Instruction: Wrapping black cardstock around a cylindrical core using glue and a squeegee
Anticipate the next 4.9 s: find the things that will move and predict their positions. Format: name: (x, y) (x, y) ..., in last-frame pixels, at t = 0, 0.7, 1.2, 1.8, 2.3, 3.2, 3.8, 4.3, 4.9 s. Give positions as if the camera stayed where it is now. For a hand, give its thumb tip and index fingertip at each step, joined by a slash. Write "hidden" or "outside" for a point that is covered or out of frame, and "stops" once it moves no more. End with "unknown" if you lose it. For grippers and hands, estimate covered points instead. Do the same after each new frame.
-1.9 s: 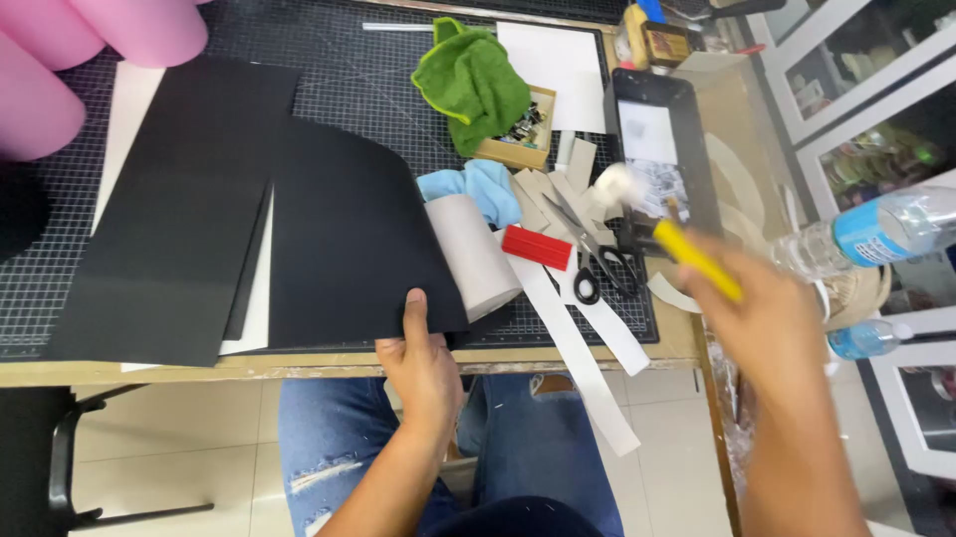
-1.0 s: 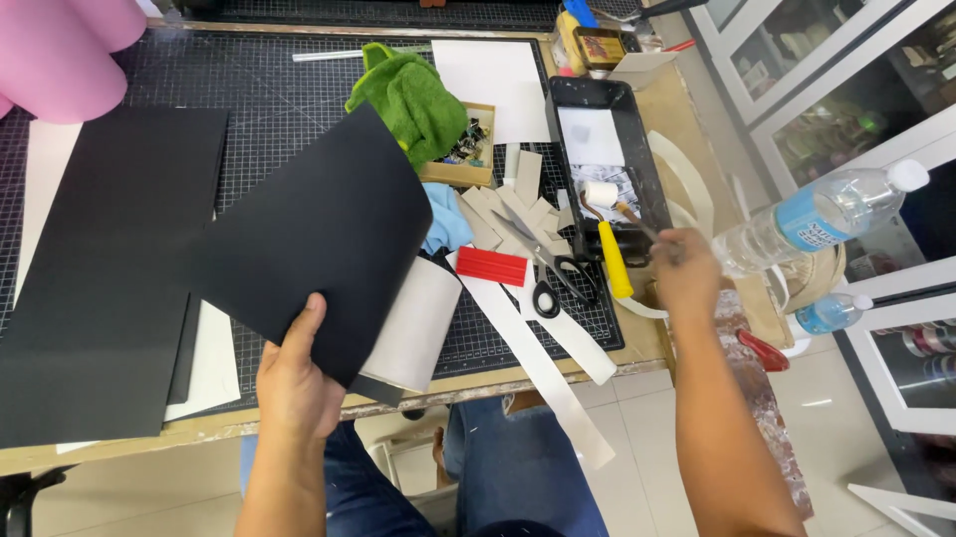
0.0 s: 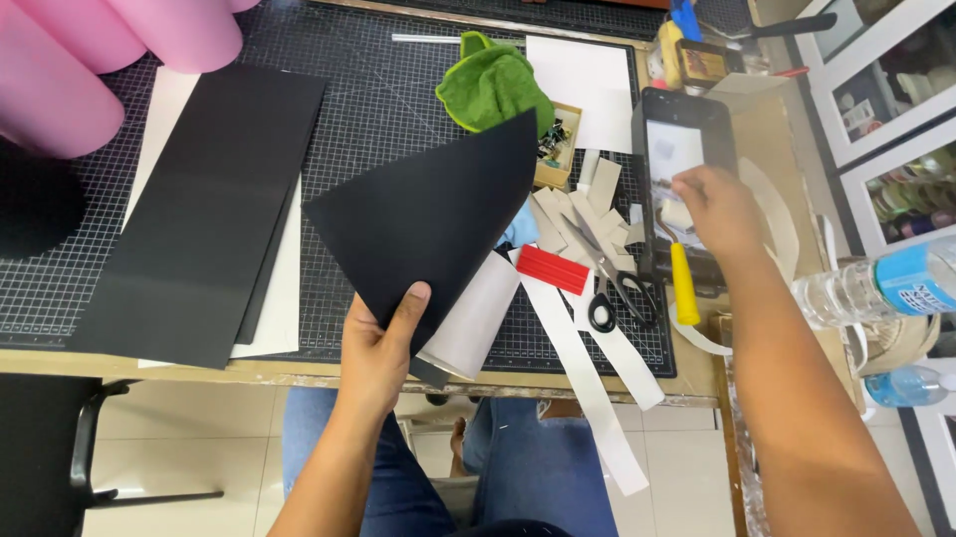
black cardstock sheet: (418, 224) (429, 228) (419, 227) (444, 234) (454, 229) (437, 233) (430, 227) (442, 256) (389, 219)
white cylindrical core: (475, 316) (488, 339) (490, 342) (506, 346) (515, 347) (516, 338) (510, 323) (536, 333) (507, 296)
wooden glue brush: (675, 185) (571, 346) (579, 335) (578, 328) (594, 317) (597, 315) (543, 358) (590, 371) (584, 394)
left hand: (420, 282)/(411, 262) (425, 296)/(407, 278) (411, 291)/(398, 275) (429, 295)/(424, 285) (435, 292)/(428, 279) (423, 294)/(418, 278) (428, 283)/(429, 267) (448, 311)/(446, 304) (411, 294)/(423, 306)
right hand: (675, 181)/(678, 181) (589, 373)/(574, 362) (601, 352)/(583, 340) (605, 352)/(585, 339) (620, 333)/(597, 322) (619, 339)/(602, 329) (560, 381)/(541, 371) (615, 394)/(595, 386) (629, 427)/(608, 412)

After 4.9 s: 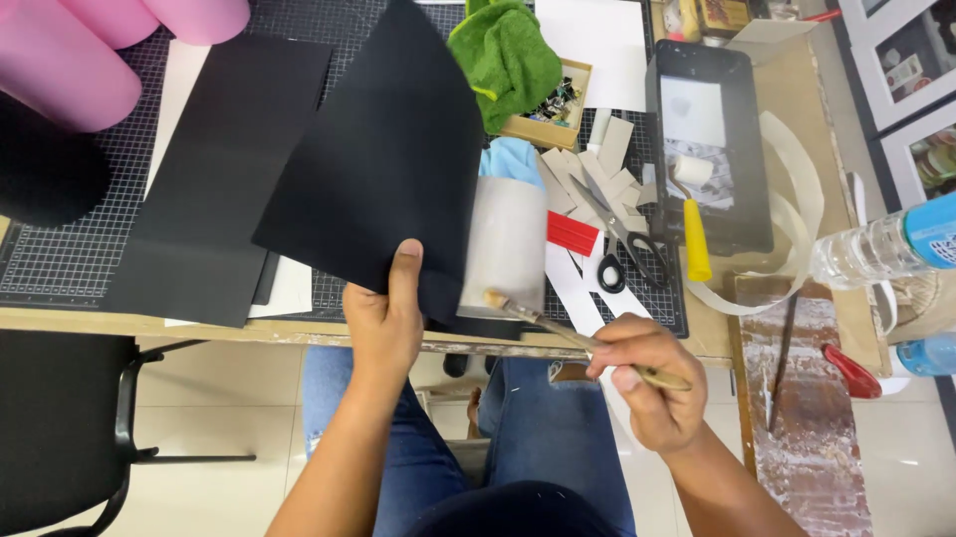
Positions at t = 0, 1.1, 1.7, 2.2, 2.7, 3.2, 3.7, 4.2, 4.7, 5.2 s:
black cardstock sheet: (385, 172) (408, 172) (402, 174) (392, 171) (381, 175) (381, 171) (384, 175) (383, 175) (377, 178) (372, 175)
white cylindrical core: (505, 248) (487, 263) (487, 258) (482, 258) stops
wooden glue brush: (580, 340) (540, 268) (538, 293) (531, 278) (545, 319) (525, 257) (564, 235) (564, 234) (555, 235) (549, 256)
left hand: (408, 245)/(423, 260) (411, 237)/(406, 234) (405, 239)/(398, 233) (393, 239)/(386, 232) (381, 239)/(375, 233) (381, 242)/(377, 232) (383, 245)/(377, 237) (382, 246)/(376, 239) stops
right hand: (623, 371)/(603, 357) (568, 291)/(548, 284) (568, 317)/(545, 311) (559, 296)/(540, 289) (576, 320)/(556, 325) (547, 278)/(529, 273) (595, 250)/(576, 240) (588, 249)/(571, 243) (579, 250)/(559, 244) (575, 269)/(555, 273)

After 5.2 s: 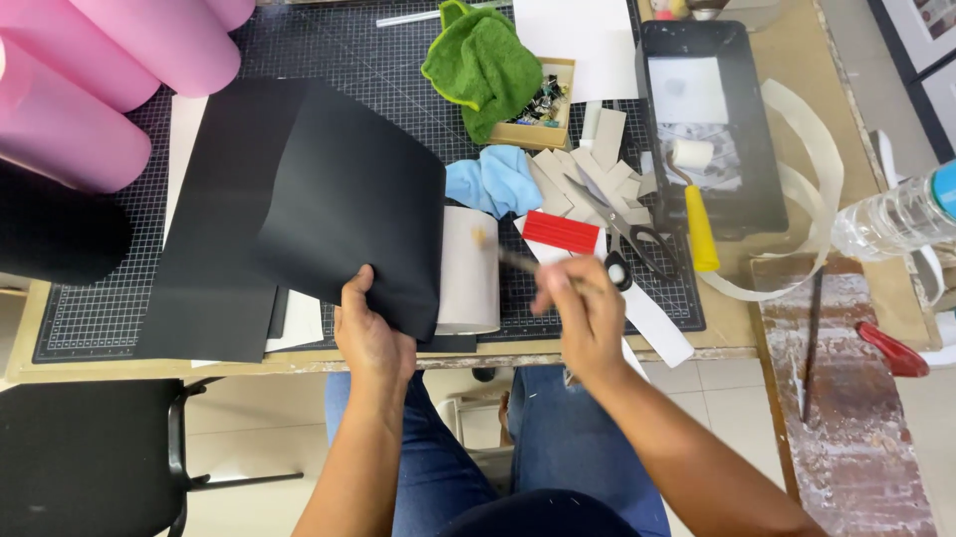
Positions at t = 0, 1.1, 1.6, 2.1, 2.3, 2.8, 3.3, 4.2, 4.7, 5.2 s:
black cardstock sheet: (356, 204) (356, 208) (355, 208) (345, 218) (326, 224) (327, 239) (305, 248) (301, 267) (345, 315) (402, 281)
white cylindrical core: (469, 272) (470, 273) (470, 274) (467, 278) (455, 272) (453, 270) (442, 268) (433, 285) (432, 276) (405, 272)
wooden glue brush: (530, 267) (573, 302) (570, 320) (572, 355) (590, 292) (539, 312) (657, 283) (731, 221) stops
left hand: (366, 272)/(362, 266) (361, 272)/(358, 267) (357, 271)/(354, 268) (343, 274)/(344, 265) (327, 273)/(337, 270) (326, 281)/(340, 274) (315, 295)/(322, 273) (306, 352)/(347, 306) (403, 358)/(396, 328) (365, 363)/(349, 315)
right hand: (558, 278)/(539, 282) (619, 295)/(598, 300) (628, 318)/(606, 323) (604, 347)/(591, 354) (636, 296)/(612, 295) (568, 320)/(548, 319) (689, 306)/(682, 316) (610, 300)/(621, 280) (493, 306)/(488, 266) (501, 231)/(484, 225)

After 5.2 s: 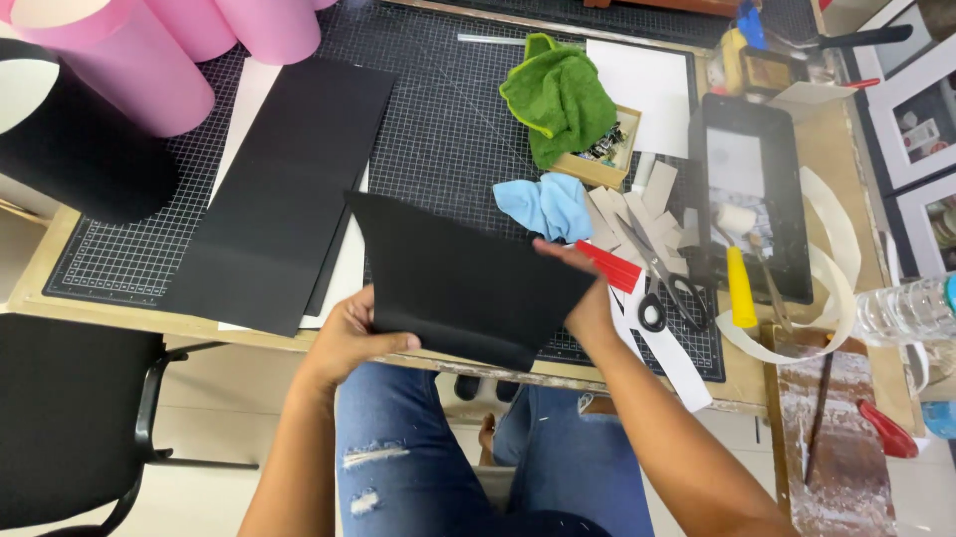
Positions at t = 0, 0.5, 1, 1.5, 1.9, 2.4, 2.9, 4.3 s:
black cardstock sheet: (466, 283) (458, 318) (435, 212) (423, 223) (435, 280) (476, 305) (466, 266) (465, 280)
white cylindrical core: (477, 275) (452, 266) hidden hidden hidden hidden hidden hidden
light blue cloth: (544, 206) (562, 178) (479, 304) (450, 297) (420, 275) (404, 262) (457, 333) (515, 310)
left hand: (421, 356)/(413, 307) (433, 336)/(426, 327) (477, 310)/(469, 292) (470, 329)/(453, 298) (470, 333)/(459, 316) (477, 364)/(472, 345) (470, 357)/(460, 323) (475, 377)/(472, 354)
right hand: (563, 254)/(549, 246) (580, 186)/(581, 170) (489, 322)/(489, 305) (464, 320)/(441, 288) (436, 289)/(416, 259) (428, 250)/(431, 262) (477, 374)/(456, 328) (544, 334)/(536, 291)

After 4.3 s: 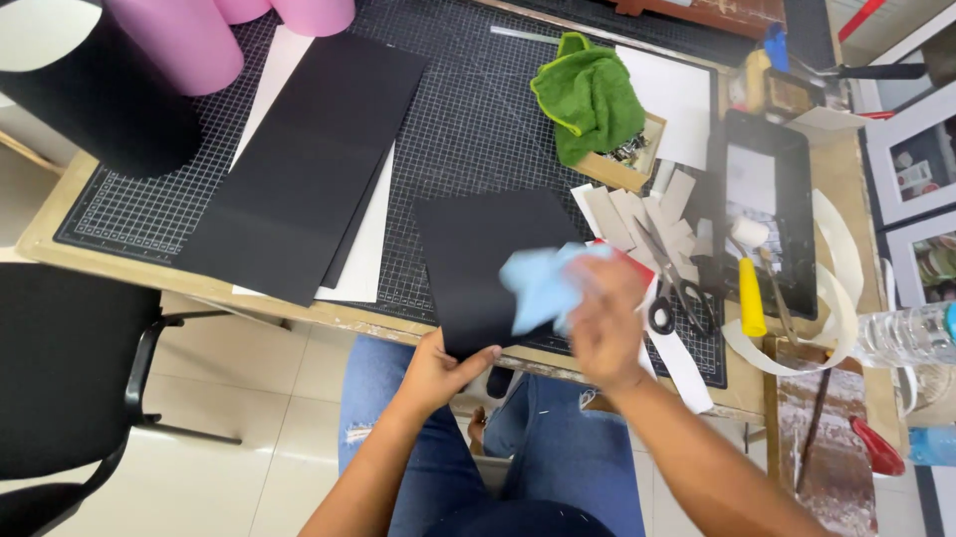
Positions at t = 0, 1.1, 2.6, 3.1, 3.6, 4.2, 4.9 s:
black cardstock sheet: (485, 261) (475, 273) (485, 250) (474, 253) (476, 244) (468, 238) (453, 249)
light blue cloth: (550, 286) (510, 241) (575, 188) stops
red plastic squeegee: (633, 268) (633, 268) (617, 244) (561, 227) (486, 283) (487, 270) (467, 252)
left hand: (489, 358)/(487, 335) (508, 322)/(500, 302) (495, 310)/(483, 290) (506, 319)/(496, 298) (501, 316)/(496, 297) (500, 312)/(494, 292) (482, 314)/(466, 289)
right hand: (575, 312)/(569, 271) (520, 261)/(517, 238) (609, 254)/(628, 235) (561, 241)/(578, 204) (488, 303)/(490, 263) (500, 289)/(495, 247) (483, 251)/(469, 240)

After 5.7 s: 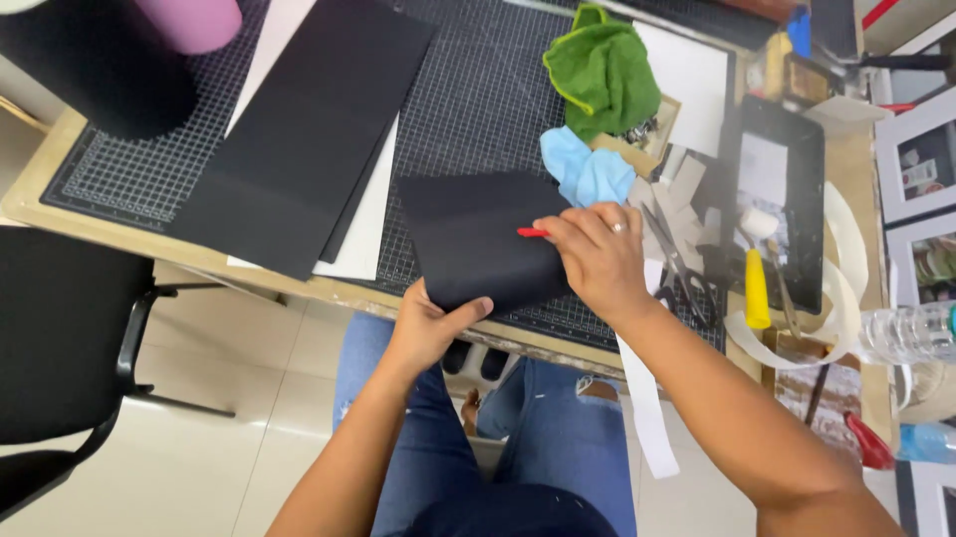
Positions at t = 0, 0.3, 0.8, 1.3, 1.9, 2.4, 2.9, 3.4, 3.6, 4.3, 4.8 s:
black cardstock sheet: (485, 242) (480, 241) (480, 238) (480, 244) (468, 231) (463, 227) (465, 226) (456, 222) (454, 218) (459, 248) (477, 250)
red plastic squeegee: (533, 233) (552, 237) (556, 242) (546, 223) (472, 266) (463, 267) (454, 280) (445, 261) (444, 249) (450, 210) (521, 226)
left hand: (481, 311)/(471, 285) (480, 301)/(466, 273) (482, 304)/(471, 276) (478, 310)/(472, 284) (480, 307)/(474, 279) (479, 302)/(469, 271) (480, 306)/(469, 273) (478, 300)/(466, 268) (475, 304)/(463, 274) (480, 307)/(470, 278) (452, 258)/(460, 268)
right hand: (551, 232)/(537, 221) (562, 244)/(555, 218) (566, 248)/(554, 220) (557, 228)/(543, 200) (486, 268)/(465, 243) (474, 269)/(454, 242) (469, 280)/(447, 255) (458, 262)/(438, 238) (455, 251)/(437, 227) (459, 213)/(444, 190) (511, 236)/(526, 215)

